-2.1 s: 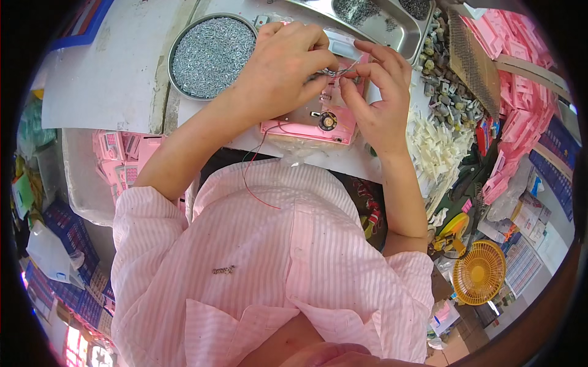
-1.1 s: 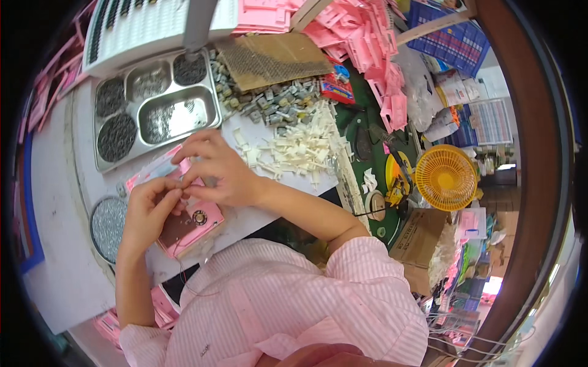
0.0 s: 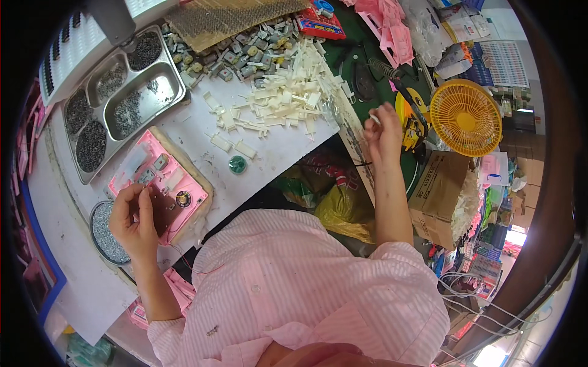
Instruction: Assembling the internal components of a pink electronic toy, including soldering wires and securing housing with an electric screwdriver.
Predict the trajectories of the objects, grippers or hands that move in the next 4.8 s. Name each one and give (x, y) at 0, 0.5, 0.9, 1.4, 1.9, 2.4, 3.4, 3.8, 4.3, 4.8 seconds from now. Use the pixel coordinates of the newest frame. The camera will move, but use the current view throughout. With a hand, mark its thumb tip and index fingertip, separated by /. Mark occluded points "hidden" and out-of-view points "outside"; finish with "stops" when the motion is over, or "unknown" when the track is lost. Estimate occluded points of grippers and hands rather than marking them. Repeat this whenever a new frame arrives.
black soldering iron: (412, 104) (437, 123) (228, 165) (203, 167) (201, 170) (198, 179) (199, 179) (201, 173) (197, 167) (194, 172)
left hand: (142, 190)/(143, 188) (151, 186)/(148, 186) (160, 173)/(152, 169) (168, 169)/(160, 165) stops
right hand: (380, 106)/(383, 102) (446, 129)/(444, 124) (248, 153)/(254, 132) (223, 159)/(225, 141) (219, 163)/(222, 145) (217, 170)/(216, 156) (219, 173)/(220, 159) (219, 166)/(222, 152) (217, 157)/(223, 139) (214, 162)/(219, 145)

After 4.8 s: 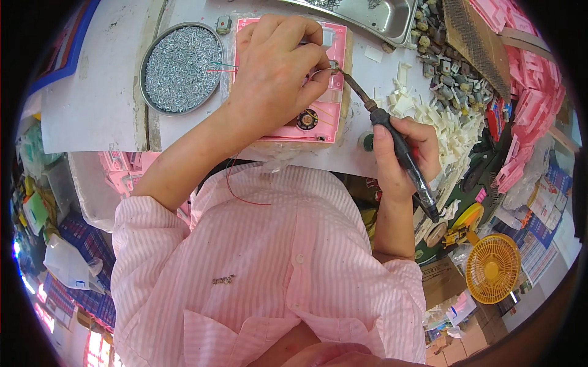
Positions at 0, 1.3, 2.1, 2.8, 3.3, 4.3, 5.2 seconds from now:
right hand: (372, 127)/(393, 122) (360, 136)/(384, 132) (362, 135)/(385, 130) (367, 136)/(393, 131) (374, 134)/(395, 133) (362, 125)/(384, 120) (367, 127)/(389, 123)

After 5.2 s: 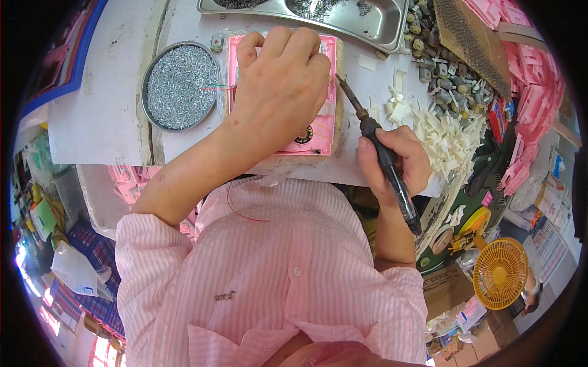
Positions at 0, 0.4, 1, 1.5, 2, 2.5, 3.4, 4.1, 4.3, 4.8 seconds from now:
black soldering iron: (379, 149) (405, 148) (357, 64) (401, 110) (365, 129) (353, 126) (358, 131) (351, 122) (351, 123) (355, 126)
red and green wire pair: (218, 87) (246, 81) (298, 78) (284, 63) (286, 63) (283, 65) stops
left hand: (319, 81)/(314, 72) (231, 91)/(226, 77) (299, 83)/(294, 80) (282, 69)/(278, 56) (277, 68)/(265, 68) (277, 67)/(265, 67) stops
right hand: (362, 137)/(382, 133) (386, 140)/(411, 136) (314, 76)/(349, 33) (371, 114)/(406, 88) (346, 128)/(368, 110) (334, 124)/(349, 106) (343, 129)/(350, 112) (335, 119)/(340, 105) (334, 119)/(340, 103) (340, 123)/(344, 107)

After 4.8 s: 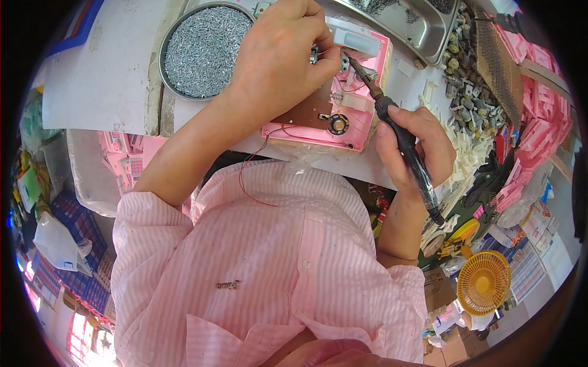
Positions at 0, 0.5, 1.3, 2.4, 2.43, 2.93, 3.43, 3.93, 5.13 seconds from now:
black soldering iron: (397, 129) (395, 127) (394, 124) (404, 137) (402, 135) (392, 124) (397, 130) (404, 135) (412, 141)
right hand: (380, 123)/(393, 110) (380, 120)/(392, 107) (377, 116)/(392, 103) (385, 130)/(401, 118) (384, 129)/(400, 117) (375, 117)/(390, 104) (381, 120)/(396, 108) (387, 129)/(402, 116) (394, 133)/(414, 122)

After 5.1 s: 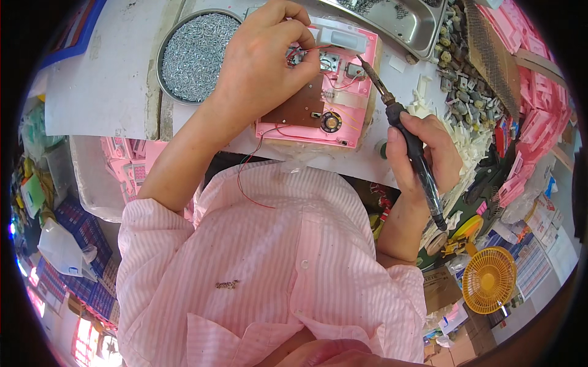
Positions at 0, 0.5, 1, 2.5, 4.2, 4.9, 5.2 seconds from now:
black soldering iron: (405, 135) (448, 163) (437, 179) (414, 183) (492, 249) (495, 233) (495, 233)
red and green wire pair: (322, 47) (299, 50) (299, 50) (299, 50) (299, 50) hidden hidden
left hand: (313, 51)/(305, 44) (337, 128)/(343, 115) (335, 114)/(336, 106) (327, 119)/(337, 110) (313, 112)/(334, 109) (313, 93)/(343, 79) (342, 86)/(359, 71)
right hand: (387, 128)/(405, 116) (429, 150)/(450, 144) (416, 170)/(437, 161) (399, 177)/(410, 164) (493, 233)/(495, 235) (328, 136)/(342, 109) (359, 135)/(372, 117)

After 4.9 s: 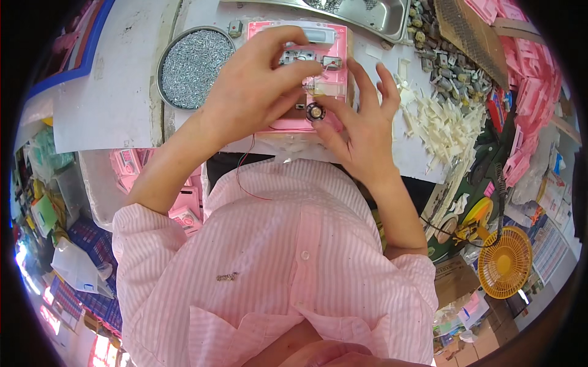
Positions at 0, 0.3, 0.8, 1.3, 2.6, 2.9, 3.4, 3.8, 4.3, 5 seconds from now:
pink plastic back cover: hidden hidden hidden hidden hidden hidden hidden (556, 141) (299, 26) (296, 75)
left hand: (294, 87)/(315, 69) (320, 77)/(332, 61) (296, 70)/(308, 62) (301, 71)/(314, 63) (294, 108)/(325, 69) (259, 116)/(304, 68) (256, 115)/(293, 72) (266, 104)/(319, 66) (272, 42)/(285, 29) (261, 115)/(242, 76)
right hand: (315, 126)/(324, 99) (344, 121)/(352, 102) (334, 64)/(350, 66) (338, 63)/(350, 62) (334, 62)/(343, 68) (507, 65)/(509, 66) (539, 96)/(540, 98) (560, 182)/(560, 177) (379, 73)/(394, 35) (328, 99)/(331, 67)

